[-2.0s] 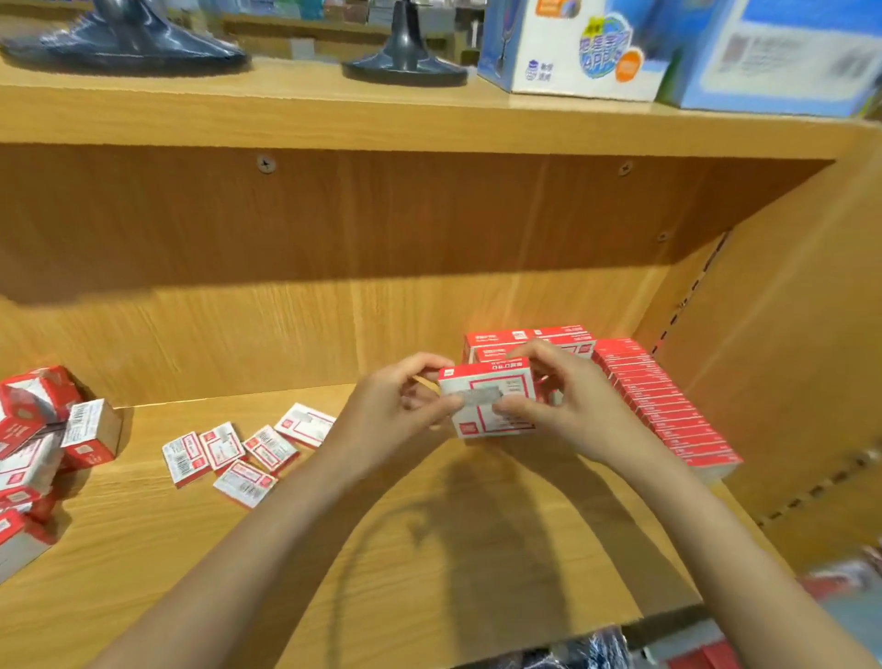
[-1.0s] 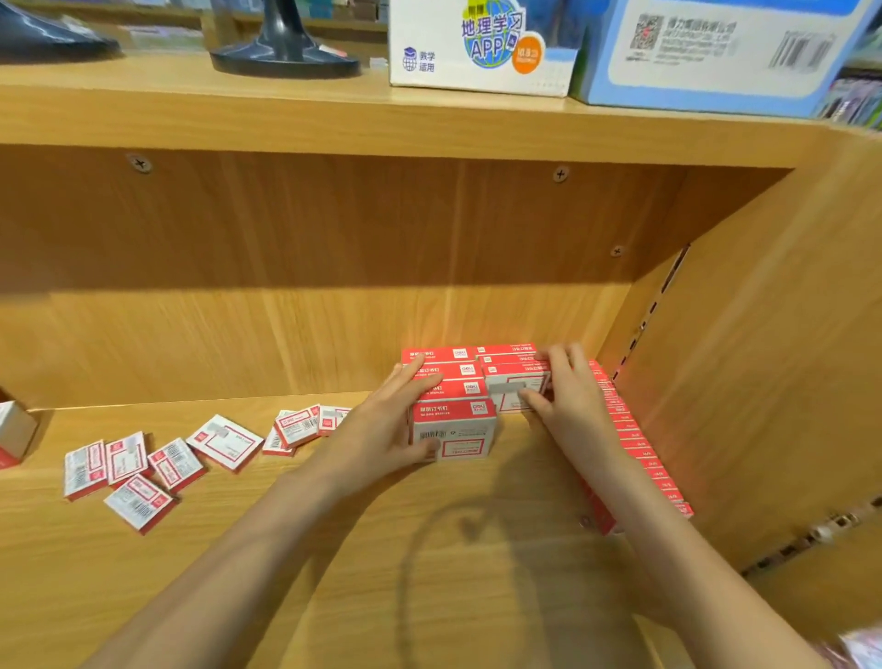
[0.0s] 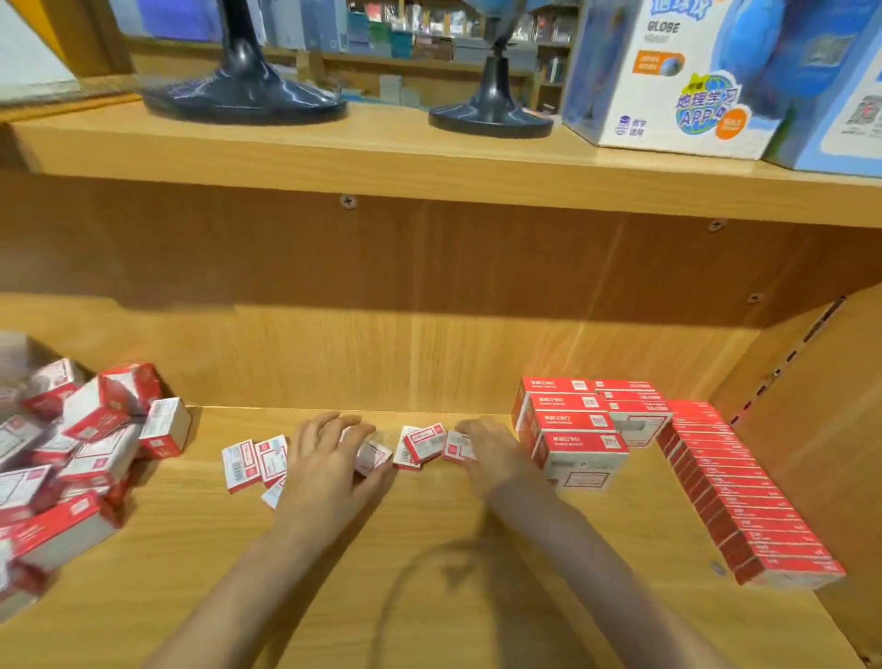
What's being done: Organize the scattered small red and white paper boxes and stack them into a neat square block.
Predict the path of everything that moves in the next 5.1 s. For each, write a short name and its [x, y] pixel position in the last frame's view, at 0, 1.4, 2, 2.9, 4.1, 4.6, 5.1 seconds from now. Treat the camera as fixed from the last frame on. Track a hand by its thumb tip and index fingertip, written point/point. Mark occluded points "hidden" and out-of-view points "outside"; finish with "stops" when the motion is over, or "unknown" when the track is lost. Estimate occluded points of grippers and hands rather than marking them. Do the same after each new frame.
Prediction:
small red and white staple box: [426, 441] [435, 479] [473, 495] [481, 433] [502, 423] stops
small red and white staple box: [407, 451] [414, 457] [434, 468] [480, 418] [502, 405] stops
small red and white staple box: [459, 446] [437, 464] [459, 478] [481, 425] [501, 413] stops
flat red and white staple box: [369, 455] [356, 453] [352, 451] [352, 451] [352, 451] [352, 451] [448, 496]
small red and white staple box: [320, 468] [320, 468] [320, 468] [320, 468] [320, 468] [348, 469] [375, 470]
small red and white staple box: [274, 492] [274, 492] [274, 492] [274, 492] [274, 492] [316, 503] [357, 514]
small red and white staple box: [273, 458] [273, 458] [273, 458] [273, 458] [273, 458] [307, 455] [340, 451]
left hand: [388, 463]/[366, 443] [355, 477]/[352, 448] [431, 481]/[442, 445] [476, 440]/[463, 415] [497, 430]/[491, 404] [332, 432]/[326, 416] [364, 475]/[363, 458]
right hand: [473, 448]/[453, 420] [429, 482]/[422, 461] [469, 499]/[468, 471] [560, 420]/[555, 398] [548, 464]/[544, 385] [401, 462]/[388, 421] [439, 510]/[441, 482]

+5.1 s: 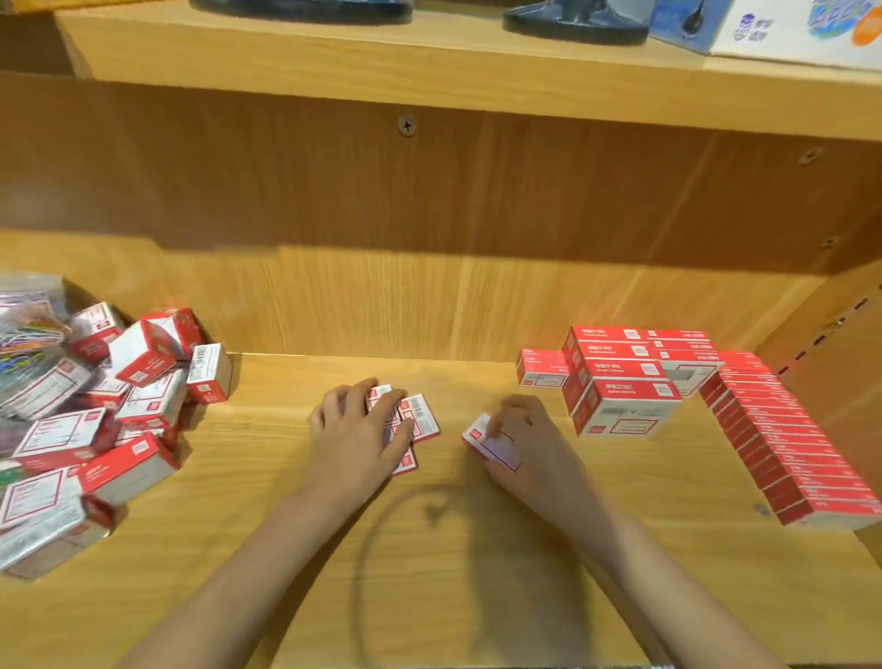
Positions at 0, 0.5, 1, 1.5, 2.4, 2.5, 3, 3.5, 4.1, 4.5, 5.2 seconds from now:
flat red and white staple box: [492, 441] [652, 460] [705, 385] [832, 472] [827, 513] [817, 504] [846, 526] stops
small red and white staple box: [418, 417] [512, 421] [512, 421] [512, 421] [512, 421] [512, 421] [512, 421] [512, 421] [521, 404] [534, 457] [534, 388]
small red and white staple box: [402, 458] [480, 461] [480, 461] [480, 461] [480, 461] [480, 461] [480, 461] [480, 461] [480, 461] [480, 461] [468, 440]
small red and white staple box: [380, 399] [488, 405] [518, 394] [510, 405] [510, 405] [510, 405] [510, 405] [533, 452] [533, 463] [533, 475] [533, 395]
small red and white staple box: [286, 409] [286, 409] [286, 409] [286, 409] [286, 409] [286, 409] [469, 411] [447, 412] [427, 412] [468, 453] [451, 462]
left hand: [411, 420]/[403, 406] [501, 421]/[508, 385] [527, 402]/[537, 374] [643, 439]/[657, 421] [731, 499]/[731, 475] [694, 471]/[695, 452] [503, 450]/[502, 404] [465, 419]/[469, 393] [440, 418]/[446, 402] [476, 469]/[499, 456] [452, 467]/[473, 408]
right hand: [484, 455]/[485, 429] [651, 464]/[659, 436] [708, 394]/[713, 367] [838, 478]/[835, 445] [847, 530]/[850, 500] [829, 495]/[821, 469] [529, 450]/[516, 387] [532, 448]/[538, 432] [516, 420]/[530, 420] [535, 471]/[530, 442] [551, 416]/[550, 393]

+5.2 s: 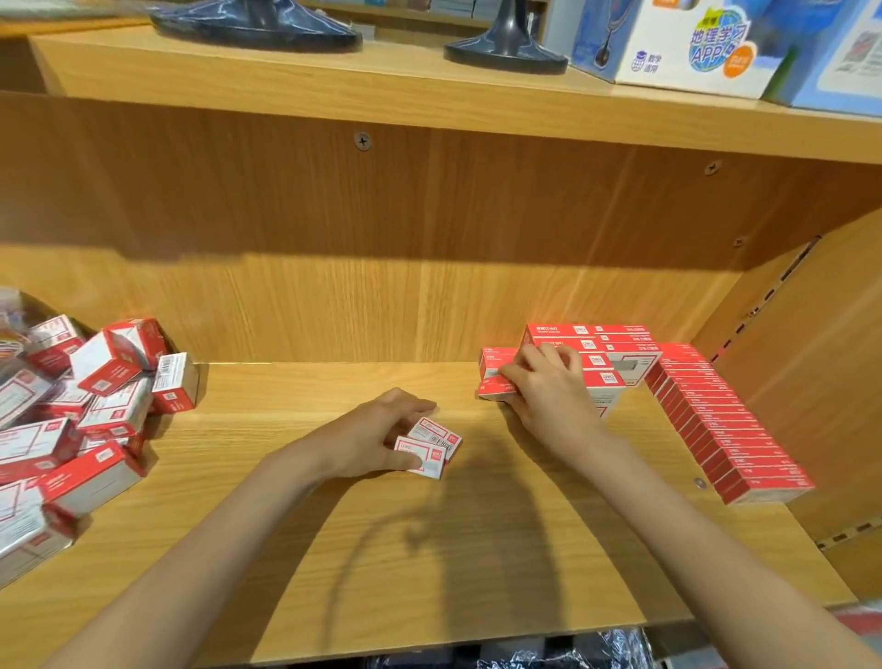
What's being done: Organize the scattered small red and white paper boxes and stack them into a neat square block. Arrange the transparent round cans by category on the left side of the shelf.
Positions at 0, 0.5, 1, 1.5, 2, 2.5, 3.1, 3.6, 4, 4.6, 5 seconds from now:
small red and white staple box: [436, 436] [427, 432] [506, 399] [511, 389] [514, 388] [514, 388] hidden hidden hidden hidden hidden
small red and white staple box: [419, 457] [422, 448] [506, 409] [514, 401] [515, 401] [515, 399] [512, 400] stops
red and white paper clip box: [175, 382] [175, 382] [175, 382] [175, 382] [175, 382] [175, 382] [175, 382] [175, 382] [228, 390] [294, 400] [282, 376]
red and white paper clip box: [106, 361] [106, 361] [106, 361] [106, 361] [106, 361] [106, 361] [106, 361] [106, 361] [106, 361] [119, 367] [112, 401]
left hand: [421, 461]/[439, 405] [426, 457]/[422, 423] [499, 416]/[497, 390] [520, 404]/[495, 354] [516, 405]/[491, 347] [522, 406]/[502, 344] [380, 394]/[388, 363] [49, 454]/[77, 420] [40, 478]/[85, 445] [136, 409]/[130, 360] [124, 431]/[100, 398]
right hand: [513, 409]/[511, 388] [526, 402]/[534, 383] [570, 410]/[585, 349] [574, 412]/[585, 355] [573, 414]/[582, 349] [584, 434]/[587, 364] [495, 377]/[485, 351] [174, 428]/[137, 358] [204, 407]/[208, 386] [261, 419]/[262, 384] [250, 395]/[234, 354]

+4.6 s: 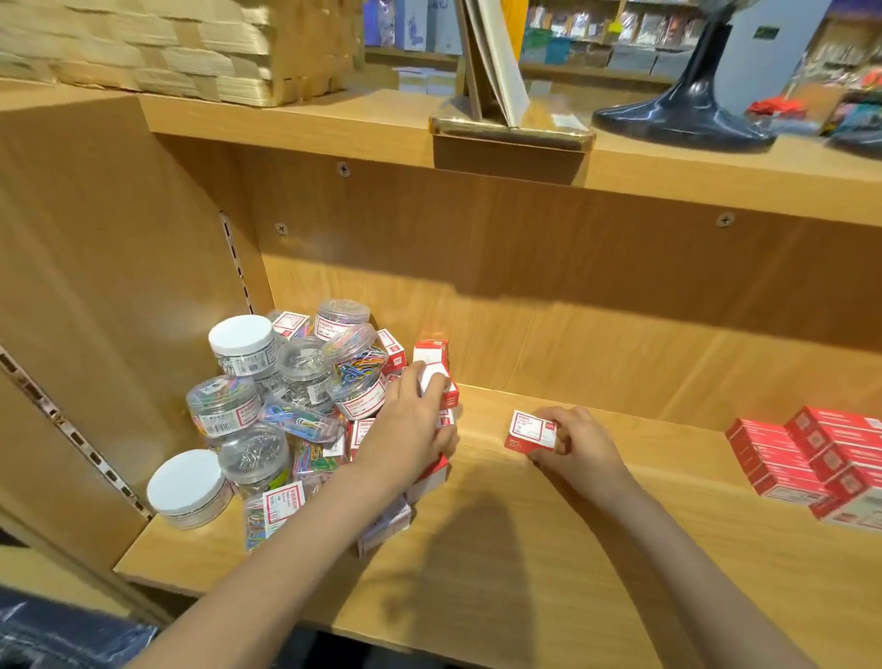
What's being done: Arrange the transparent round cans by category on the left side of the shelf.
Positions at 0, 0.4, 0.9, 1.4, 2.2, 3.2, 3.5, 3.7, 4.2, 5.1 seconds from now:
red and white paper clip box: [532, 433] [521, 409] [537, 421] stops
red and white paper clip box: [436, 382] [449, 413] [450, 417] [518, 413] [526, 393] [520, 390] [520, 390] [521, 391] [544, 393] [570, 399]
red and white paper clip box: [430, 353] [430, 353] [430, 353] [430, 353] [430, 353] [528, 350] [588, 413] [582, 431] [582, 416] [623, 424]
left hand: [451, 421]/[446, 377] [453, 440]/[451, 411] [437, 437]/[432, 403] [426, 430]/[429, 409] [416, 430]/[425, 417] [432, 408]/[432, 408] [497, 399]/[501, 380] [514, 409]/[509, 382] [530, 399]/[526, 385] [566, 416]/[553, 377]
right hand: [531, 449]/[529, 416] [528, 426]/[519, 386] [437, 451]/[446, 379] [496, 433]/[524, 389] [531, 412]/[535, 391] [525, 357]/[522, 322] [600, 433]/[599, 405] [580, 461]/[596, 430] [590, 431]/[588, 406] [604, 451]/[621, 410]

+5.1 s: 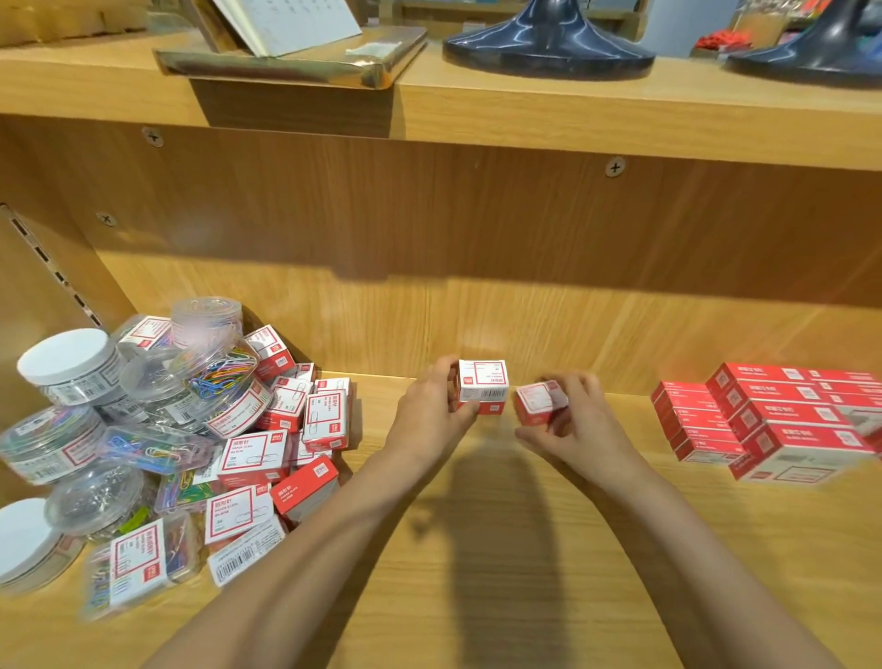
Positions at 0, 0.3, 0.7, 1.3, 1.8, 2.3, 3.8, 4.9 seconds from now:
red and white paper clip box: [540, 401] [526, 396] [502, 391] [519, 389] [520, 391] [523, 406] stops
red and white paper clip box: [325, 418] [325, 418] [325, 418] [325, 418] [325, 418] hidden [537, 383] [526, 378]
red and white paper clip box: [305, 488] [305, 488] [305, 488] [305, 488] [305, 488] hidden [389, 461] [467, 427]
left hand: [479, 399]/[465, 358] [471, 393]/[462, 359] [482, 397]/[455, 368] [460, 404]/[448, 358] [467, 393]/[462, 369] [369, 386]/[374, 371] [409, 484]/[418, 424] [454, 444]/[455, 414]
right hand: [520, 434]/[537, 387] [542, 411]/[535, 383] [506, 369]/[504, 378] [510, 392]/[504, 373] [503, 395]/[501, 382] [439, 404]/[429, 388] [546, 402]/[542, 378] [483, 443]/[481, 420]

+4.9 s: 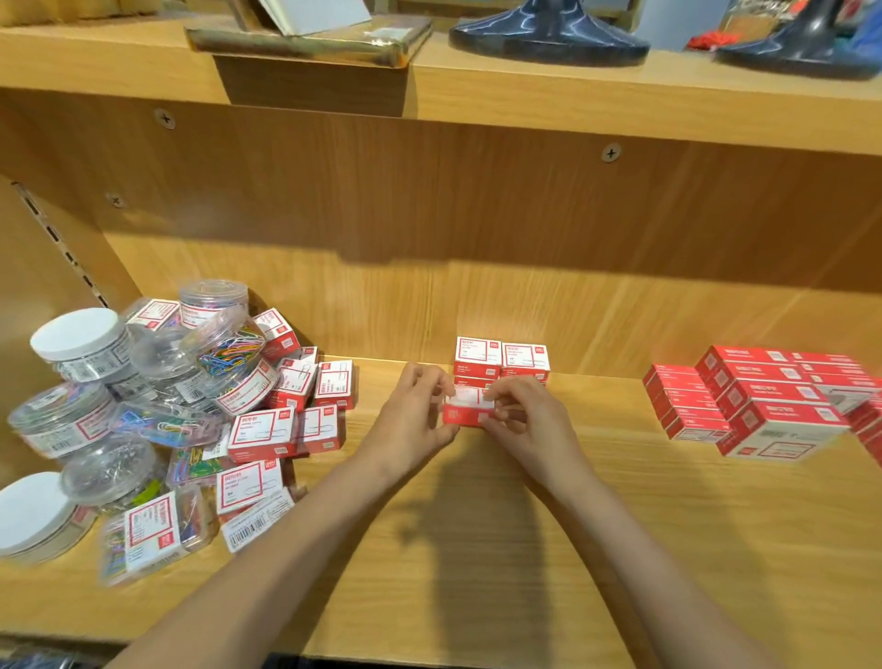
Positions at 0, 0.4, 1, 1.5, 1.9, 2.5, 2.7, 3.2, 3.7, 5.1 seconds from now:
red and white paper clip box: [320, 428] [320, 428] [350, 433] [376, 437] [485, 384] stops
red and white paper clip box: [335, 382] [335, 382] [335, 382] [335, 382] [335, 382] [328, 387] [364, 399] [492, 456] [524, 511] [522, 406]
red and white paper clip box: [292, 385] [292, 385] [292, 385] [292, 385] [292, 385] [321, 391] [359, 417] [472, 434] stops
red and white paper clip box: [263, 433] [263, 433] [279, 431] [292, 429] [317, 425] [297, 442] [296, 439] [396, 459] [423, 476] [426, 468]
left hand: [455, 423]/[457, 394] [447, 412]/[457, 385] [317, 405]/[333, 393] [264, 459]/[275, 435] [292, 447]/[303, 412] [279, 455]/[288, 422] [281, 453]/[291, 417] [392, 468]/[402, 434] [417, 493]/[438, 452] [418, 499]/[437, 447]
right hand: [483, 422]/[482, 400] [483, 415]/[483, 396] [399, 428]/[390, 407] [379, 453]/[378, 431] [496, 402]/[492, 384] [357, 419]/[310, 373] [359, 459]/[338, 409] [491, 468]/[495, 429] [532, 525]/[520, 516] [537, 418]/[540, 385]

